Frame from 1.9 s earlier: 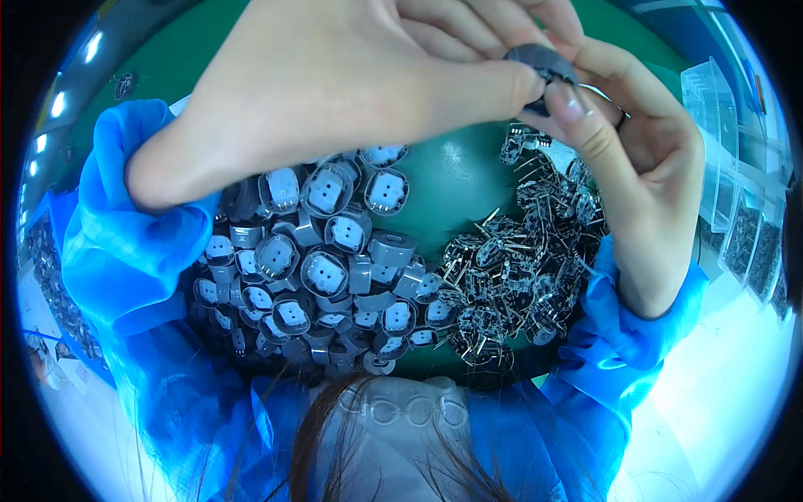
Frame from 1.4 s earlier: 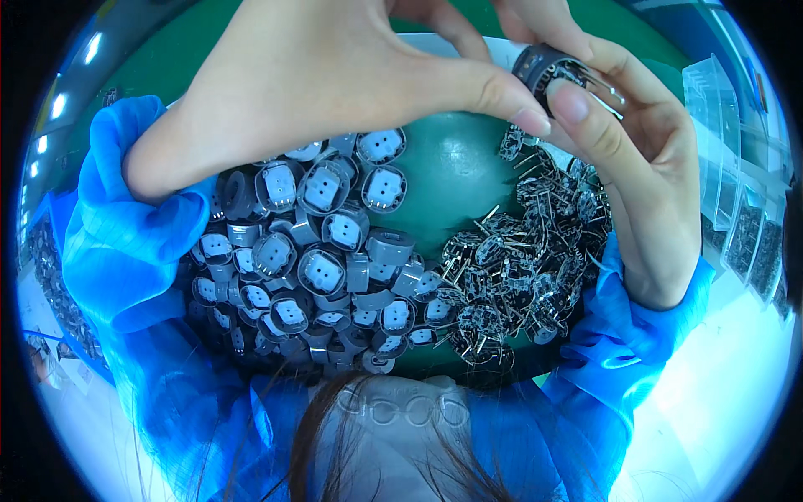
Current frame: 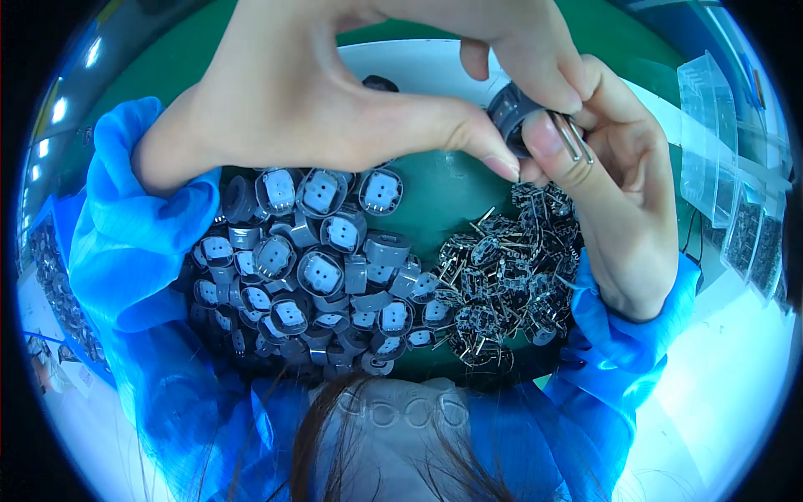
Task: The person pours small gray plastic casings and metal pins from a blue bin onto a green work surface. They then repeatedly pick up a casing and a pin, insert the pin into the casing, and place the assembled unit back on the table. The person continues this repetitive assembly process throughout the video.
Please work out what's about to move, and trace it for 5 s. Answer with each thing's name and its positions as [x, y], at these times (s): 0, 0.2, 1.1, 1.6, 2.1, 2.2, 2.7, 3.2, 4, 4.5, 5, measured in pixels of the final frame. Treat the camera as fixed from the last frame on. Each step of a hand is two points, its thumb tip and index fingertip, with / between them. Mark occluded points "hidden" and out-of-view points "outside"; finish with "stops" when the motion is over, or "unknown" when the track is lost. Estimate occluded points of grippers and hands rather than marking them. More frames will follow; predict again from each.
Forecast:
gray plastic casing: [517, 115] [529, 102] [570, 66] [542, 75] [526, 84] [527, 88] [566, 193] [551, 216] [517, 225] [525, 78] [530, 100]
black circuit board with metal pins: [534, 128] [546, 114] [581, 95] [561, 104] [547, 96] [549, 97] [614, 205] [604, 217] [572, 231] [536, 84] [539, 106]
left hand: [473, 140]/[514, 92] [516, 125]/[582, 67] [525, 101]/[546, 46] [501, 119]/[507, 63] [511, 152]/[549, 64] [500, 135]/[538, 58] [504, 185]/[548, 120] [462, 208]/[508, 143] [469, 223]/[521, 172] [441, 148]/[522, 60] [450, 154]/[526, 69]
right hand: [518, 122]/[487, 72] [526, 111]/[500, 55] [598, 99]/[605, 57] [550, 96]/[557, 46] [529, 96]/[490, 43] [521, 102]/[483, 50] [578, 226]/[475, 103] [562, 239]/[481, 155] [508, 241]/[468, 138] [521, 185]/[540, 21] [519, 156]/[563, 39]

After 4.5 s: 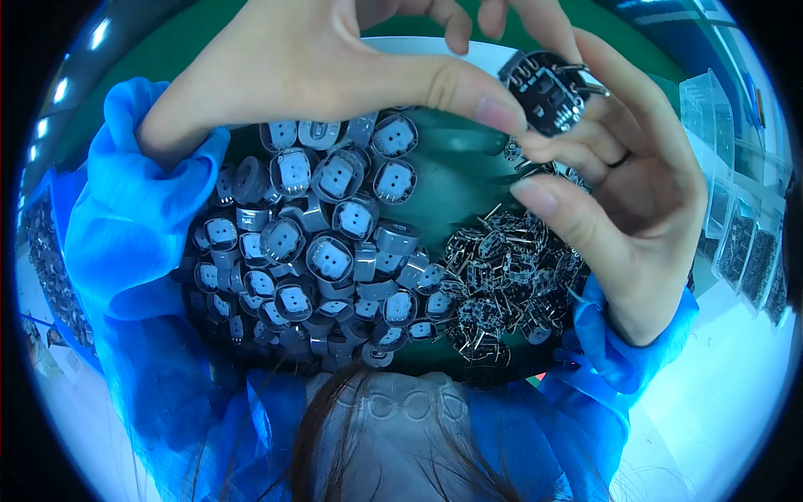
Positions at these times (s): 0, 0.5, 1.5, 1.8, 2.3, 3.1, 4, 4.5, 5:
gray plastic casing: [540, 90] [541, 110] [537, 90] [555, 89] [562, 106] [568, 107] [558, 107] [601, 74] [601, 93]
black circuit board with metal pins: [548, 97] [548, 116] [545, 104] [564, 104] [581, 123] [561, 147] [569, 138] [594, 95] [609, 112]
left hand: [461, 144]/[538, 75] [469, 150]/[540, 83] [508, 117]/[532, 41] [497, 130]/[524, 82] [510, 140]/[525, 84] [562, 141]/[563, 81] [525, 115]/[550, 96] [526, 108]/[559, 82] [515, 29]/[528, 16]
right hand: [530, 180]/[556, 41] [527, 159]/[574, 57] [530, 127]/[547, 52] [544, 130]/[560, 55] [558, 161]/[589, 82] [559, 251]/[586, 20] [527, 128]/[570, 22] [616, 105]/[589, 39] [592, 105]/[575, 31]

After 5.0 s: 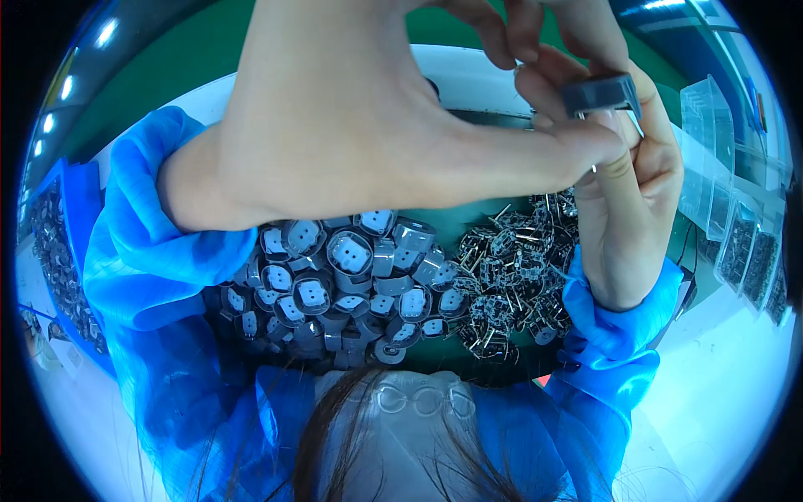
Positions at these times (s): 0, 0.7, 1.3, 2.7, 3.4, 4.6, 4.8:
gray plastic casing: [600, 97] hidden hidden hidden hidden [165, 89] [165, 89]
black circuit board with metal pins: [609, 115] hidden hidden hidden hidden [165, 86] [165, 86]
gray plastic casing: [412, 97] [412, 97] [412, 97] [435, 108] [457, 122] [473, 124] [496, 154]
black circuit board with metal pins: hidden [539, 115] [520, 127] [486, 106] [513, 141] [561, 143] [565, 175]
left hand: [513, 35]/[523, 21] [397, 33]/[413, 11] [421, 120]/[441, 80] [470, 163]/[467, 96] [462, 170]/[471, 87] [472, 207]/[500, 99] [482, 211]/[520, 104]
right hand: [593, 111]/[571, 34] [544, 103]/[543, 83] [530, 113]/[534, 83] [496, 114]/[503, 74] [515, 143]/[491, 120] [534, 163]/[488, 96] [480, 188]/[450, 110]

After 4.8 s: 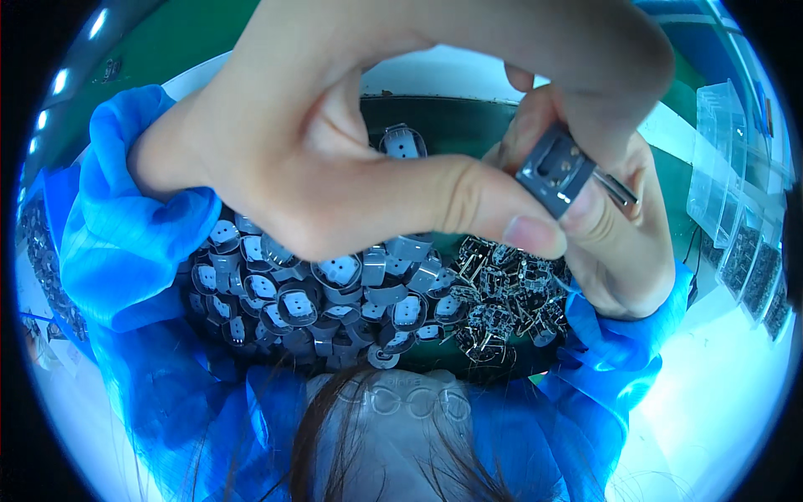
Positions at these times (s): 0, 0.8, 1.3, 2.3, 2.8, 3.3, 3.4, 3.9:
gray plastic casing: [556, 171] [562, 98] [574, 107] [599, 94] [553, 109] [547, 117] [554, 118] [548, 153]
black circuit board with metal pins: [598, 183] [568, 96] [582, 110] [597, 111] [542, 127] hidden hidden hidden
left hand: [501, 211]/[558, 98] [500, 180]/[545, 54] [521, 173]/[557, 72] [531, 167]/[566, 71] [509, 113]/[537, 74] [499, 118]/[541, 95] [471, 104]/[498, 83] [452, 133]/[483, 114]
right hand: [503, 187]/[474, 96] [596, 164]/[601, 48] [602, 165]/[608, 54] [595, 128]/[637, 51] [549, 123]/[649, 13] [534, 159]/[611, 32] [532, 160]/[611, 32] [470, 198]/[549, 41]

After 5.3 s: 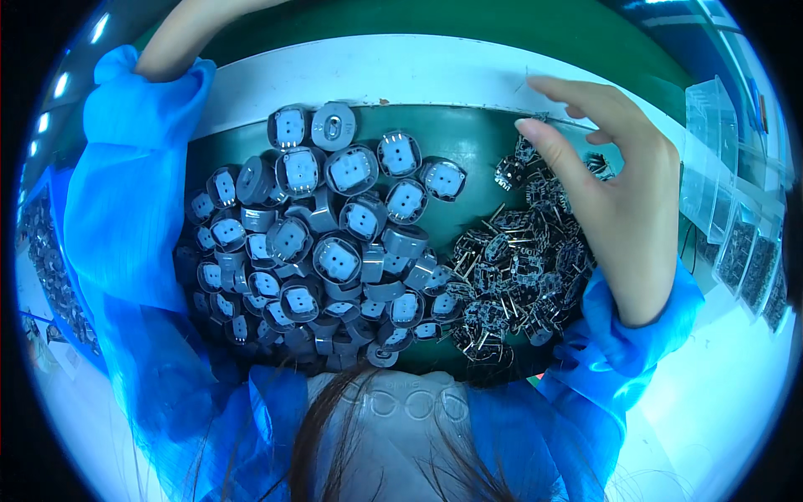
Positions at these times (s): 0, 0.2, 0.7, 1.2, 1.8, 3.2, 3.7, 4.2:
gray plastic casing: [405, 201] [405, 201] [478, 132] [489, 113] [512, 120] [518, 99] hidden hidden
black circuit board with metal pins: [529, 146] [528, 144] [575, 111] [568, 106] [536, 133] [528, 114] hidden hidden
gray plastic casing: [399, 153] [399, 153] [399, 153] [399, 153] [399, 153] [399, 153] [399, 153] [432, 139]
black circuit board with metal pins: hidden hidden [518, 129] hidden hidden hidden [467, 129] [543, 119]
left hand: outside outside [441, 156]/[474, 115] [483, 167]/[510, 114] [482, 159]/[525, 95] [519, 144]/[545, 92] outside [418, 162]/[446, 114]
right hand: [525, 131]/[536, 85] [531, 129]/[536, 112] [568, 91]/[534, 65] [570, 113]/[564, 72] [562, 127]/[566, 91] [517, 116]/[509, 63] [483, 153]/[465, 122] [516, 133]/[505, 99]

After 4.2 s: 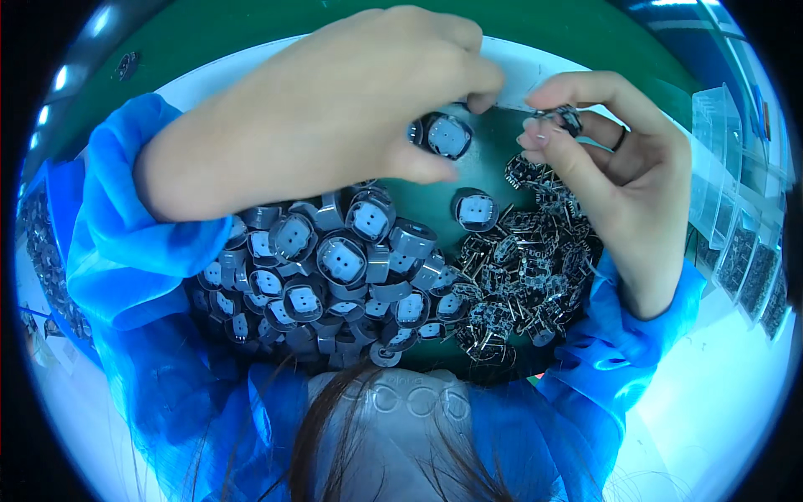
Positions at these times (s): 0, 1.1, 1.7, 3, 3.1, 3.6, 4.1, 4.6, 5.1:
gray plastic casing: [445, 136] [506, 115] [528, 100] [500, 113] [488, 114] [523, 127] [521, 131] [530, 125] [504, 110]
black circuit board with metal pins: [558, 120] [522, 122] [544, 122] [536, 148] [548, 137] [546, 139] [535, 140] [543, 136] [515, 130]
left hand: [431, 158]/[462, 111] [492, 155]/[503, 101] [494, 96]/[511, 63] [457, 140]/[480, 93] [499, 136]/[484, 85] [491, 155]/[478, 77] [476, 169]/[539, 105] [483, 163]/[520, 109] [491, 144]/[517, 96]
right hand: [533, 133]/[523, 99] [549, 108]/[556, 88] [550, 123]/[568, 60] [562, 143]/[571, 101] [572, 139]/[586, 89] [571, 132]/[587, 85] [573, 131]/[594, 95] [568, 132]/[588, 93] [525, 122]/[532, 61]

